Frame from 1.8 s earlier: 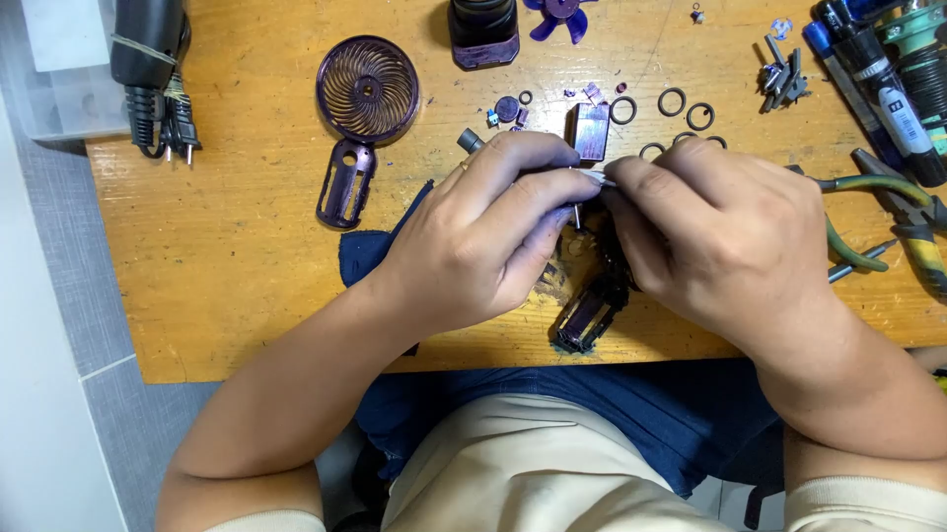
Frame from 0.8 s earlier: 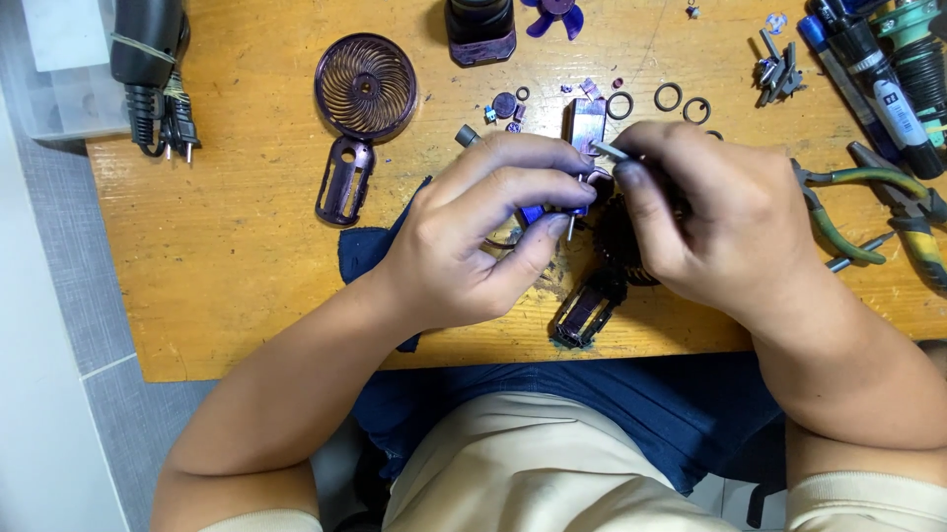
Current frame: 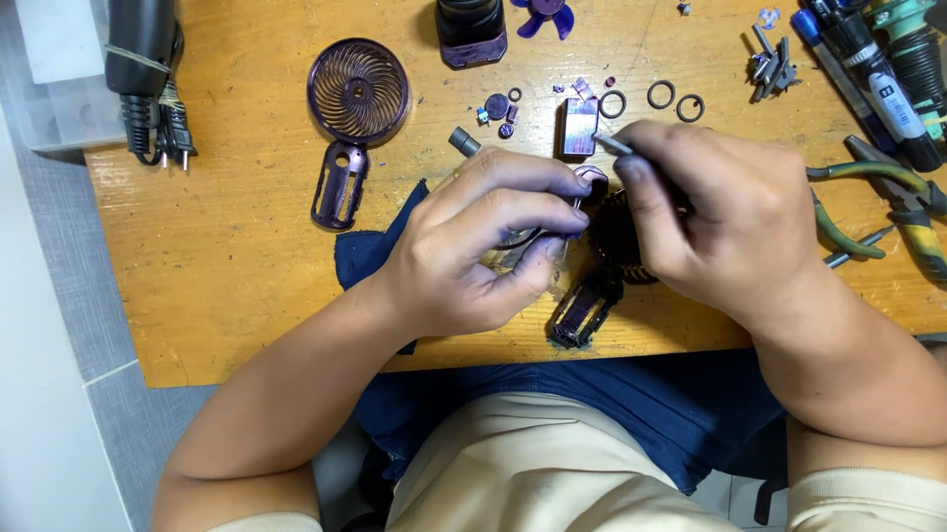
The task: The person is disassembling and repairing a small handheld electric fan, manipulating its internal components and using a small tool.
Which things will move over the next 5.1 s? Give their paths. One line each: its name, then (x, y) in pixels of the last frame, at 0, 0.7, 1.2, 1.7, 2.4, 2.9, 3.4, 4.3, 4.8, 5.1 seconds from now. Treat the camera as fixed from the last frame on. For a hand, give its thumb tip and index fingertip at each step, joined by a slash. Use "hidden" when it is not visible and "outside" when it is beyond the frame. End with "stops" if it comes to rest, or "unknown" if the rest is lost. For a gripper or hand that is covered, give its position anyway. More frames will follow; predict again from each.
small blue motor rotor with metal shaft: (574, 219) (575, 220) (556, 200) (550, 212) (559, 220) (577, 225) (535, 159) (545, 186) (536, 192) (532, 146)
metal tweezers: (617, 145) (656, 136) (599, 313) (578, 199) (594, 169) (716, 116) (553, 309) (650, 288) (582, 175) (557, 308)
left hand: (556, 232)/(575, 219) (562, 235)/(577, 227) (543, 203)/(557, 189) (538, 215)/(542, 204) (546, 226)/(557, 217) (563, 232)/(582, 219) (525, 168)/(537, 149) (540, 192)/(554, 174) (522, 206)/(528, 183) (520, 161)/(528, 141)
right hand: (632, 164)/(624, 147) (668, 154)/(661, 133) (630, 313)/(583, 300) (591, 212)/(592, 200) (608, 183)/(604, 175) (718, 125)/(704, 103) (579, 313)/(561, 287) (676, 295)/(628, 278) (598, 191)/(589, 170) (577, 294)/(551, 300)

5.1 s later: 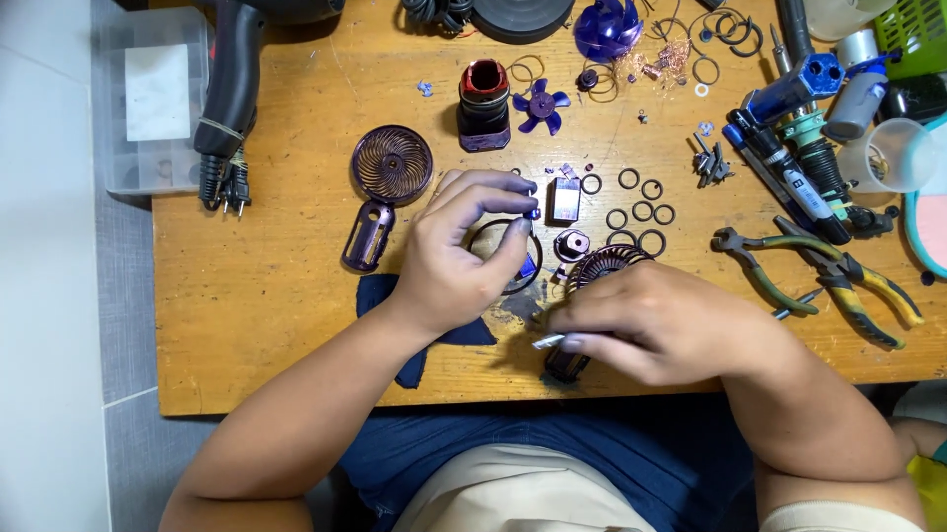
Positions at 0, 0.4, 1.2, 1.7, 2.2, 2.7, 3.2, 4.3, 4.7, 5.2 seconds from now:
small blue motor rotor with metal shaft: (531, 213) (561, 277) (549, 241) (543, 279) (506, 202) (552, 248) (528, 245) (502, 199) (490, 172) (514, 191)
metal tweezers: (550, 341) (664, 163) (656, 299) (590, 194) (540, 323) (680, 159) (576, 240) (551, 281) (533, 304) (578, 297)
left hand: (522, 224)/(528, 209) (546, 286)/(562, 245) (543, 258)/(532, 183) (533, 291)/(508, 208) (500, 215)/(455, 136) (543, 262)/(539, 180) (519, 255)/(487, 158) (498, 212)/(448, 122) (487, 185)/(433, 108) (512, 205)/(471, 127)
right hand: (566, 328)/(545, 336) (670, 174)/(658, 154) (677, 298)/(639, 293) (608, 219)/(614, 191) (565, 331)/(545, 313) (695, 174)/(706, 160) (592, 247)/(601, 232) (582, 287)/(589, 280) (566, 305)/(554, 287) (590, 297)/(581, 279)

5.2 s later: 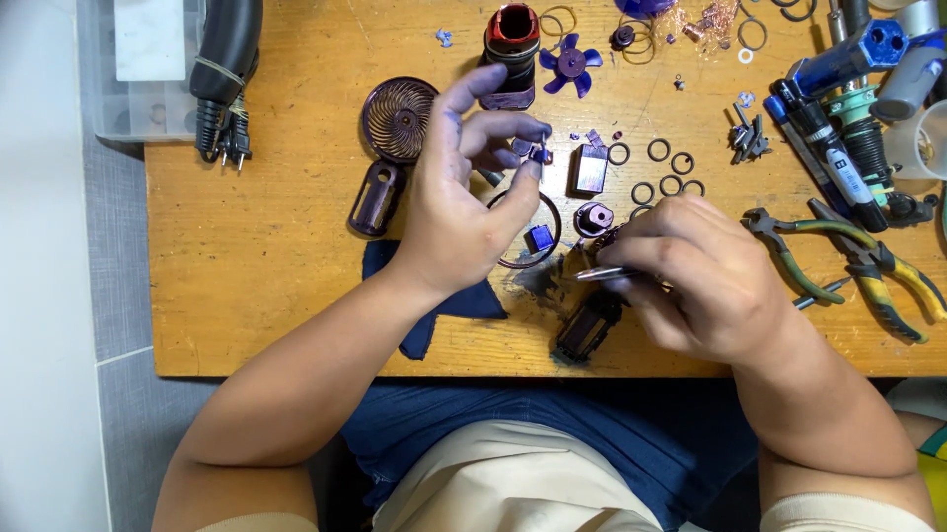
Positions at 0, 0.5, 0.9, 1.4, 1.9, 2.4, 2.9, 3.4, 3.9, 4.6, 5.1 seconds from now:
small blue motor rotor with metal shaft: (542, 155) (560, 186) (576, 211) (586, 225) (586, 228) (587, 234) (584, 228) (584, 232) (584, 219) (584, 212) (589, 224)
metal tweezers: (604, 273) (665, 222) (678, 187) (664, 178) (625, 174) (632, 183) (604, 187) (653, 202) (646, 170) stops
left hand: (537, 171)/(499, 80) (552, 200)/(535, 111) (567, 226)/(555, 135) (573, 239)/(570, 151) (573, 245)/(574, 153) (577, 249)/(572, 159) (570, 243)/(568, 153) (567, 246)/(575, 144) (567, 223)/(583, 212) (584, 254)/(588, 165) (584, 257)/(600, 195)
right hand: (618, 274)/(608, 255) (655, 228)/(659, 216) (663, 197)/(674, 184) (647, 187)/(646, 169) (637, 192)/(642, 172) (649, 188)/(632, 176) (624, 205)/(607, 169) (671, 213)/(653, 188) (662, 180)/(646, 158) stops

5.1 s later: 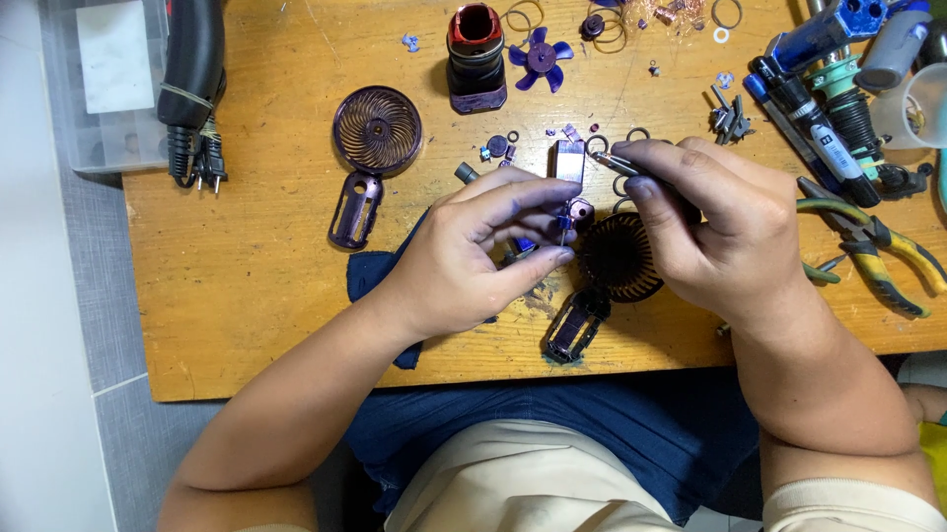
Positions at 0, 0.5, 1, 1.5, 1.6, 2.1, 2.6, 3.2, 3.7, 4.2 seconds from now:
small blue motor rotor with metal shaft: (565, 223) (553, 202) (564, 218) (560, 210) (564, 215) (567, 223) (566, 220) (556, 201) (577, 240) (562, 208)
metal tweezers: (621, 166) (601, 268) (603, 312) (584, 310) (632, 287) (599, 342) (571, 271) (582, 233) (660, 171) (667, 234)
left hand: (564, 256)/(575, 193) (551, 230)/(559, 169) (563, 248)/(569, 186) (559, 241)/(563, 175) (562, 244)/(569, 182) (565, 251)/(574, 189) (564, 250)/(569, 187) (556, 230)/(553, 164) (576, 269)/(587, 208) (560, 237)/(565, 170)
right hand: (640, 173)/(620, 150) (627, 272)/(595, 253) (635, 312)/(593, 303) (616, 316)/(576, 301) (670, 286)/(624, 278) (632, 335)/(579, 342) (607, 286)/(577, 266) (612, 252)/(584, 224) (645, 183)/(654, 149) (661, 244)/(645, 227)

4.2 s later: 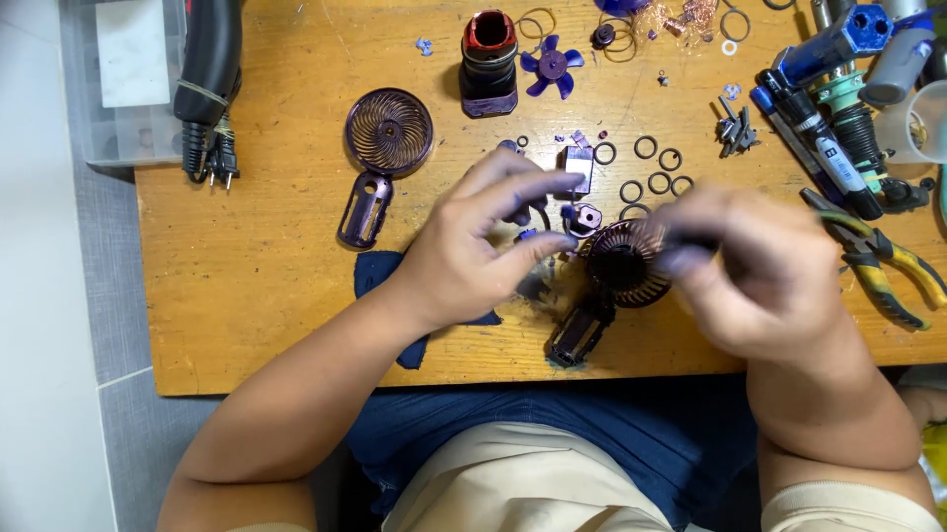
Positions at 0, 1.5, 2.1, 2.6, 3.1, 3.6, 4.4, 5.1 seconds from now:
small blue motor rotor with metal shaft: (570, 213) (547, 200) (546, 205) (553, 209) (545, 191) (580, 243) (573, 226) (569, 230)
metal tweezers: (673, 241) (645, 174) (630, 201) (604, 202) (580, 250) (663, 177) (678, 213) (616, 204)
left hand: (567, 242)/(574, 175) (550, 244)/(547, 167) (548, 248)/(544, 170) (555, 254)/(551, 173) (550, 232)/(546, 156) (583, 273)/(595, 216) (571, 259)/(583, 200) (571, 262)/(578, 198)
right hand: (667, 251)/(651, 234) (649, 192)/(645, 158) (635, 209)/(637, 173) (607, 207)/(619, 183) (595, 252)/(606, 241) (680, 183)/(681, 175) (695, 194)/(687, 191) (619, 217)/(620, 200)

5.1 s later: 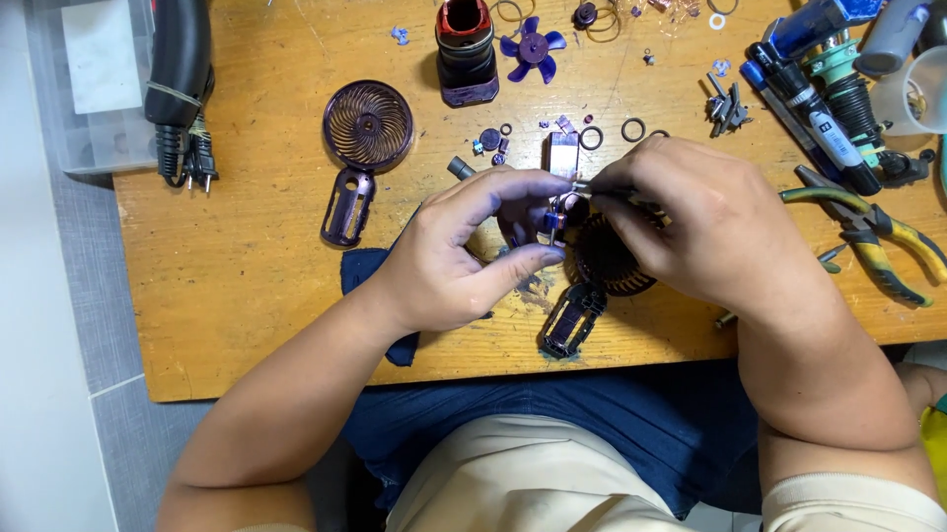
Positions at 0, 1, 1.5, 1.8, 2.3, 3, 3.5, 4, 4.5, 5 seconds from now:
small blue motor rotor with metal shaft: (553, 220) (550, 197) (557, 211) (559, 215) (556, 210) (551, 197) (556, 199) (562, 211) (542, 188) (539, 193)
metal tweezers: (604, 191) (616, 232) (630, 178) (612, 174) (595, 178) (581, 180) (595, 200) (588, 177) (566, 247) (592, 204)
left hand: (557, 253)/(561, 186) (548, 231)/(556, 168) (554, 243)/(565, 182) (556, 247)/(567, 185) (555, 242)/(561, 178) (551, 228)/(557, 164) (550, 226)/(560, 170) (562, 242)/(566, 179) (540, 227)/(550, 156) (541, 231)/(544, 157)
right hand: (608, 204)/(608, 186) (613, 244)/(605, 214) (624, 188)/(632, 169) (629, 180)/(616, 162) (614, 188)/(600, 166) (603, 193)/(579, 158) (585, 219)/(589, 203) (602, 190)/(608, 186) (582, 250)/(567, 242) (608, 208)/(594, 204)

